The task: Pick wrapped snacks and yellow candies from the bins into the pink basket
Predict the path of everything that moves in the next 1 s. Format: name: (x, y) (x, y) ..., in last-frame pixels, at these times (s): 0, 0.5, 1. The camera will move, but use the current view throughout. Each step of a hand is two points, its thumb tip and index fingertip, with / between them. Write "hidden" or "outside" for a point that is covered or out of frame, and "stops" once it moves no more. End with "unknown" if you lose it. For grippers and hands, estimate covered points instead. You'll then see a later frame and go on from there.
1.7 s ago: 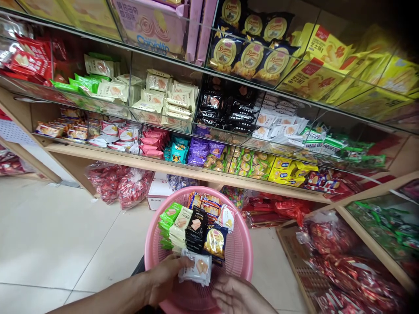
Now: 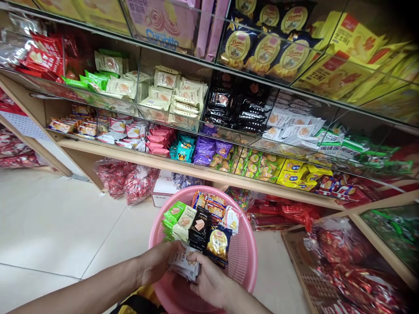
left hand: (186, 250)/(189, 252) (188, 235)/(190, 248) (185, 237)/(187, 247)

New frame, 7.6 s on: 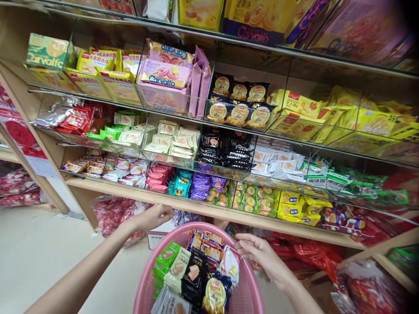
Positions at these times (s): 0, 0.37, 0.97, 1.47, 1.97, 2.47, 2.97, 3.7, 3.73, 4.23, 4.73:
bunch of purple snack packets: (218, 183) (218, 183) (218, 183) (218, 183) (218, 181) (218, 182) (226, 193) (225, 227) (222, 228) (191, 228) (182, 237)
left hand: (175, 216)/(174, 220) (185, 204)/(187, 201) (198, 200)/(200, 196) (198, 211)/(202, 207) (198, 216)/(201, 213) (198, 218)/(202, 215) (200, 218)/(204, 216) (218, 209)/(230, 222) (216, 211)/(228, 225) (190, 224)/(191, 223) (183, 232)/(184, 234)
right hand: (241, 240)/(235, 237) (235, 240)/(231, 239) (228, 217)/(228, 210) (218, 183)/(228, 176) (216, 183)/(224, 177) (218, 183)/(223, 179) (227, 196)/(233, 192) (233, 226)/(232, 223) (230, 225)/(228, 221) (220, 190)/(222, 186) (222, 180)/(224, 182)

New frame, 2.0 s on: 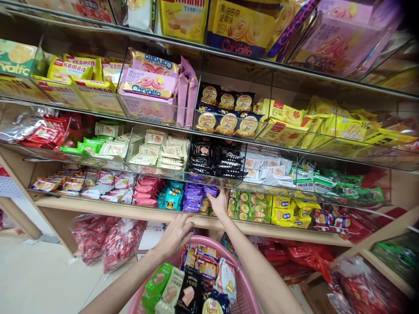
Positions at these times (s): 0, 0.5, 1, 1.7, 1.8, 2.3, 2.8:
bunch of purple snack packets: (211, 191) (212, 193) (220, 205) (221, 245) (218, 246) (184, 248) (175, 260)
left hand: (191, 233)/(195, 228) (192, 235)/(196, 231) (194, 234)/(198, 232) (212, 224)/(226, 237) (210, 227)/(224, 241) (183, 243)/(184, 242) (175, 255)/(177, 255)
right hand: (209, 193)/(217, 186) (211, 194)/(216, 188) (221, 207)/(227, 202) (229, 242)/(228, 237) (226, 242)/(224, 237) (213, 202)/(216, 197) (215, 190)/(217, 192)

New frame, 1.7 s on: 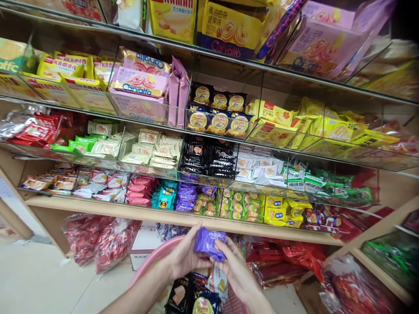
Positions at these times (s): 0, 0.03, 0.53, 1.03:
bunch of purple snack packets: (210, 243) (207, 245) (174, 247) (164, 259)
left hand: (202, 223)/(215, 236) (200, 226)/(214, 240) (173, 242)/(175, 241) (165, 254)/(168, 255)
right hand: (219, 241)/(218, 236) (215, 240)/(214, 235) (205, 201)/(208, 196) (208, 189)/(210, 191)

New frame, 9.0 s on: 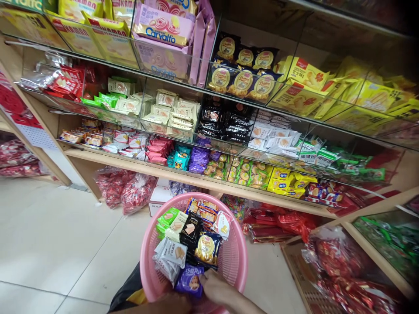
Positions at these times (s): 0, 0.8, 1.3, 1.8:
bunch of purple snack packets: (191, 280) (183, 284) (178, 286) hidden
right hand: (201, 272)/(200, 282) (172, 278)/(178, 252) (177, 271)/(182, 257) (171, 277)/(182, 258)

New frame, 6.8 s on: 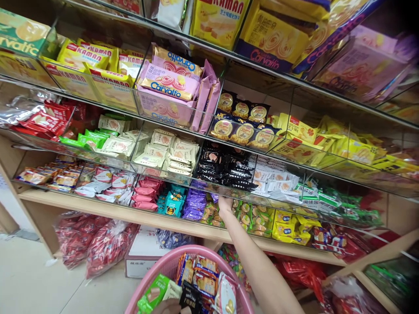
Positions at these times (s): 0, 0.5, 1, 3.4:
purple snack packets: (215, 197) (218, 201) (225, 222) outside
right hand: (218, 190)/(220, 189) (219, 197)/(223, 197) (230, 223)/(231, 222) unknown

